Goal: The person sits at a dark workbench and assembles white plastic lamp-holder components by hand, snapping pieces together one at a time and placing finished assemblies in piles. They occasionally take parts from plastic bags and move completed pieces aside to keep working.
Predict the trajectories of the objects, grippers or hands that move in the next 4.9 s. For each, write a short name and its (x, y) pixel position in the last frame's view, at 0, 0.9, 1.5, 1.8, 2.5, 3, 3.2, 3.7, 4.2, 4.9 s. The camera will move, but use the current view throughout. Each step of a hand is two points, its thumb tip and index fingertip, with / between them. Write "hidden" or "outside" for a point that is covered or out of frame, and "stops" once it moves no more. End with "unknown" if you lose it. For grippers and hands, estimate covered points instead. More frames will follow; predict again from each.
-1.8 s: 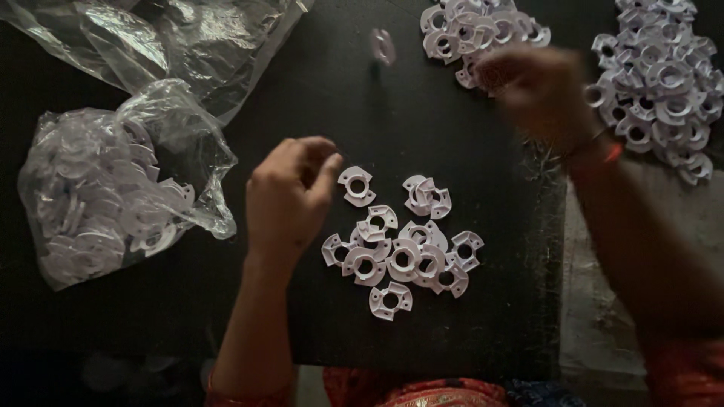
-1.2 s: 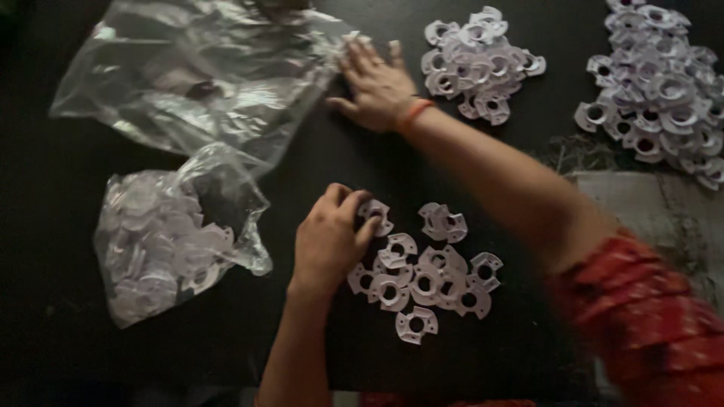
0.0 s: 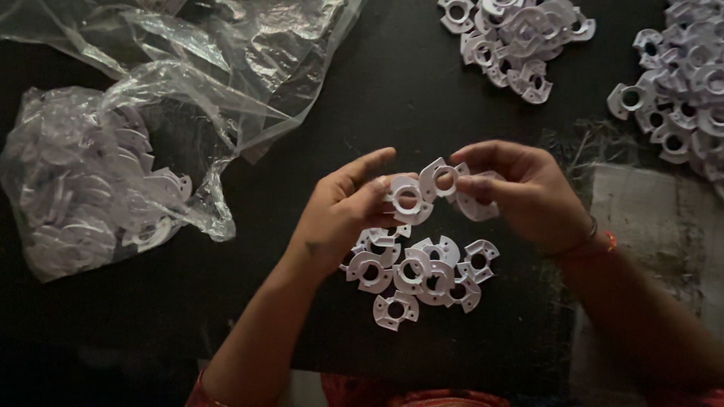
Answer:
pair of white lamp-holder plates: (457, 187) (419, 189) hidden hidden hidden hidden hidden hidden hidden hidden
white plastic lamp-holder plate: (436, 282) (436, 282) (436, 282) (436, 282) (436, 282) (436, 282) (436, 282) (436, 282) (443, 241) (447, 241)
left hand: (383, 179)/(389, 153) (388, 177)/(405, 163) (364, 167)/(365, 144) (382, 206)/(365, 176) (376, 201)/(360, 171) (374, 202)/(359, 172) (372, 204)/(357, 174) (377, 230)/(357, 197) (389, 219)/(381, 183) (364, 179)/(351, 164)
right hand: (469, 177)/(456, 160) (410, 254)/(405, 211) (575, 34)/(578, 11) (562, 92)/(558, 77) (560, 127)/(564, 111) (555, 129)/(552, 117) (554, 131)/(551, 117) (470, 263)/(462, 219) (458, 240)/(455, 226) (562, 96)/(554, 105)

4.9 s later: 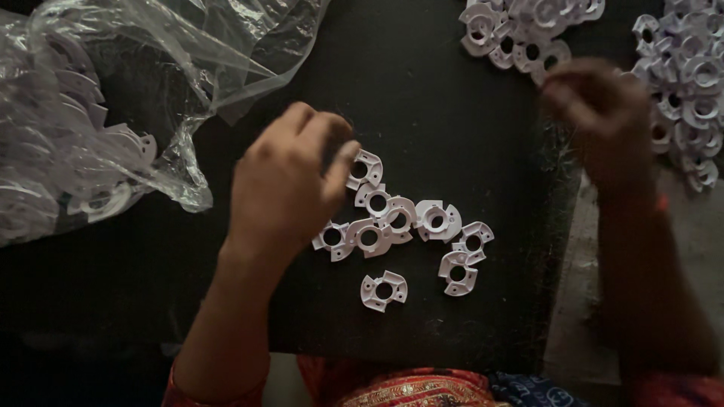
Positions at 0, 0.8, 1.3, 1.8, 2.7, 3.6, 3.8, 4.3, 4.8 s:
white plastic lamp-holder plate: (397, 217) (403, 191) (400, 181) (406, 170) (395, 156) (392, 158) (399, 169) (430, 41) outside
white plastic lamp-holder plate: (436, 219) (453, 190) (440, 196) (415, 197) (408, 182) (408, 190) (410, 187) (436, 42) outside
white plastic lamp-holder plate: hidden (434, 225) (434, 225) (434, 225) (463, 163) (433, 172) (418, 178) (448, 45) outside
left hand: (352, 151)/(339, 134) (396, 174)/(406, 156) (395, 183)/(394, 146) (382, 182)/(394, 153) (371, 159)/(382, 138) (384, 171)/(382, 143) (400, 172)/(406, 145) outside outside
right hand: (556, 77)/(546, 87) (476, 183)/(452, 191) (472, 201)/(451, 167) (447, 216)/(429, 188) (474, 167)/(464, 165) (452, 171)/(441, 161) (429, 177)/(422, 174) (457, 173)/(453, 164) (439, 179)/(442, 174)

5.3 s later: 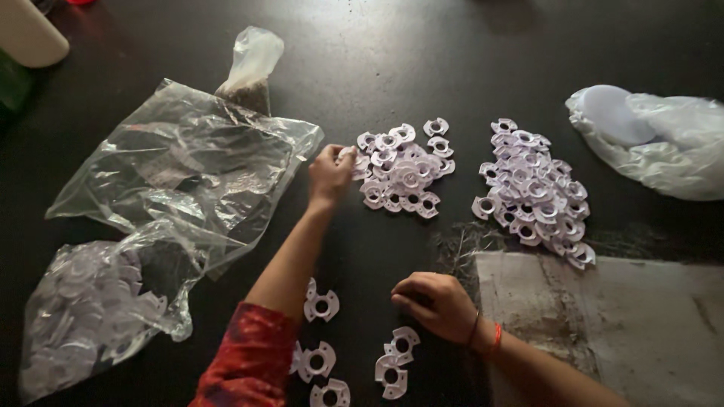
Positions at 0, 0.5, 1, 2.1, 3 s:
pair of white lamp-holder plates: (396, 362) (396, 362) (395, 366) (388, 230) hidden
pair of white lamp-holder plates: (318, 301) (318, 301) (318, 301) (318, 301) (382, 300)
three white lamp-holder plates: (317, 371) (317, 371) (317, 371) (317, 371) (326, 358)
left hand: (362, 132)/(351, 138) (291, 216)/(283, 204) (293, 269)/(286, 261) (301, 275)/(313, 259) (352, 380)/(338, 343)
right hand: (397, 300)/(399, 295) (421, 345)/(410, 305) (397, 390)/(395, 365) (398, 232)/(401, 226) (390, 320)/(369, 315)

